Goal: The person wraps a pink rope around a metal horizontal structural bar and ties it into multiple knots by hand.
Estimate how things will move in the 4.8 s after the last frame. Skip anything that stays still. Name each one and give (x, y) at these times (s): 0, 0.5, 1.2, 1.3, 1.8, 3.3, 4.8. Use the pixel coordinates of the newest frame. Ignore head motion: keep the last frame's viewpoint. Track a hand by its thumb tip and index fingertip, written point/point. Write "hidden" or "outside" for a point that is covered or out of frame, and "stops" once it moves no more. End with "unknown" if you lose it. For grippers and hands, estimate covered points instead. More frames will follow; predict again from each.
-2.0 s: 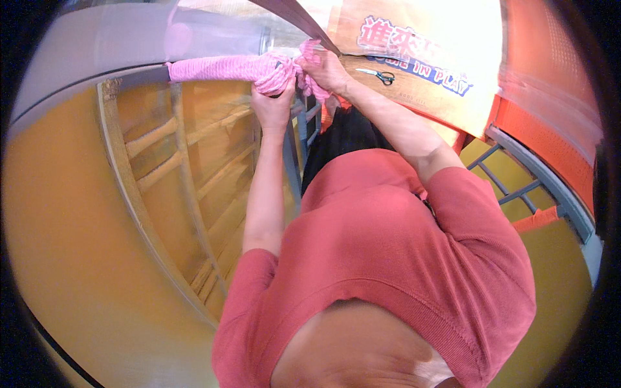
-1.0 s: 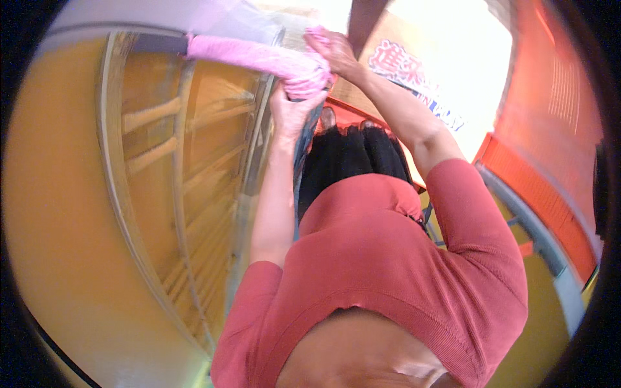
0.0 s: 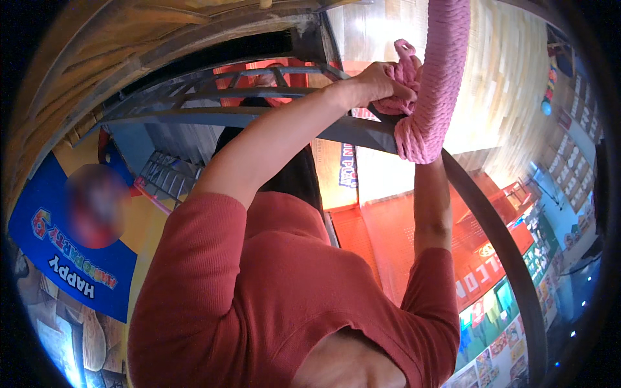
pink rope: (403, 80) (358, 62) (348, 164) (350, 200) (374, 215) (384, 195) (391, 201)
left hand: (415, 98)/(412, 75) (377, 95)/(369, 85) (347, 81)/(348, 77) (369, 103)/(368, 94) (395, 137)/(392, 105) (390, 198)/(393, 205) (408, 203)/(387, 209)
right hand: (430, 64)/(420, 58) (372, 129)/(376, 108) (388, 147)/(374, 160) (391, 168)/(379, 185) (411, 190)/(402, 213) (435, 177)/(417, 157) (382, 113)/(382, 100)

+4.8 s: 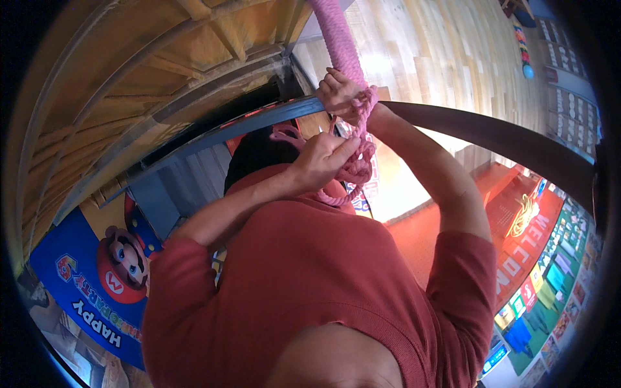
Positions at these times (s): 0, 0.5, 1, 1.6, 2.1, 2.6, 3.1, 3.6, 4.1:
pink rope: (357, 160) (310, 129) (291, 123) (260, 64) (283, 67) (298, 99) (302, 100) (315, 128) (365, 131)
left hand: (356, 140)/(348, 161) (302, 103)/(322, 104) (285, 100)/(301, 97) (246, 17)/(255, 15) (286, 20)/(292, 27) (341, 68)/(343, 70) (338, 81)/(343, 81) (320, 83)/(325, 85) (329, 119)/(316, 91)
right hand: (330, 98)/(325, 87) (326, 109)/(326, 72) (331, 90)/(345, 72) (329, 124)/(334, 114) (317, 119)/(321, 110) (328, 101)/(318, 91) (346, 91)/(338, 76) (345, 126)/(340, 121) (359, 126)/(352, 124)

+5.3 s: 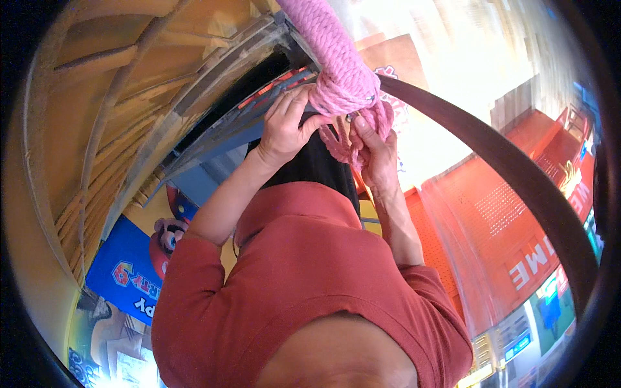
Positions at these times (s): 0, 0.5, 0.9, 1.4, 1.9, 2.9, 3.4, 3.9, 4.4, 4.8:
pink rope: (361, 131) (368, 119) (364, 123) (366, 134) (352, 128) (287, 118) (272, 68) (301, 61) (305, 71) (312, 78)
left hand: (328, 116)/(315, 86) (323, 107)/(321, 93) (317, 104)/(314, 90) (324, 110)/(319, 91) (331, 84)/(337, 80) (338, 144)/(324, 92) (257, 56)/(262, 59) (307, 50)/(310, 50) (295, 74)/(303, 65) (313, 87)/(312, 79)
right hand: (362, 116)/(357, 123) (329, 120)/(343, 122) (318, 115)/(372, 98) (318, 123)/(365, 105) (340, 124)/(339, 130) (294, 140)/(291, 129) (384, 56)/(378, 65) (324, 74)/(306, 73) (326, 63)/(315, 57) (321, 77)/(313, 77)

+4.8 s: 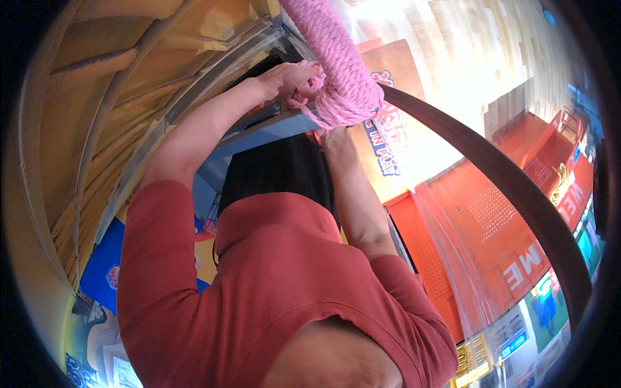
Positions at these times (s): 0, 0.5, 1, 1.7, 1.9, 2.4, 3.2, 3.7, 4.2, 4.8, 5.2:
pink rope: (310, 83) (321, 96) (339, 104) (414, 172) (385, 150) (374, 148) (354, 186) (363, 185) (267, 146) (314, 67) (266, 61)
left hand: (311, 93)/(310, 85) (313, 87)/(327, 76) (324, 87)/(328, 73) (316, 86)/(312, 78) (339, 121)/(319, 85) (326, 123)/(310, 89) (333, 153)/(344, 132) (359, 154)/(376, 145) (324, 153)/(324, 138) (297, 46)/(323, 56) (254, 42)/(278, 43)
right hand: (319, 83)/(311, 82) (323, 92)/(320, 87) (348, 109)/(340, 106) (434, 155)/(421, 142) (385, 156)/(381, 158) (377, 145)/(375, 149) (365, 164)/(353, 163) (371, 184)/(369, 177) (261, 165)/(270, 148) (343, 117)/(329, 115) (328, 111)/(320, 110)

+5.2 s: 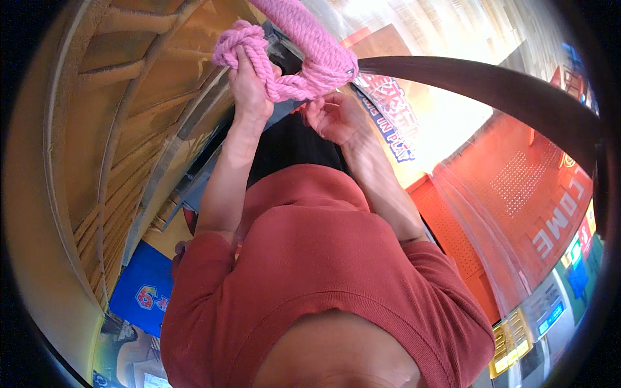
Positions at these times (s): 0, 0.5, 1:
pink rope: (254, 56) (270, 61) (295, 74)
left hand: (241, 42)/(261, 40) (263, 44)/(279, 49) (307, 45)/(299, 33)
right hand: (322, 95)/(314, 95) (323, 92)/(315, 93) (311, 64)/(291, 63)

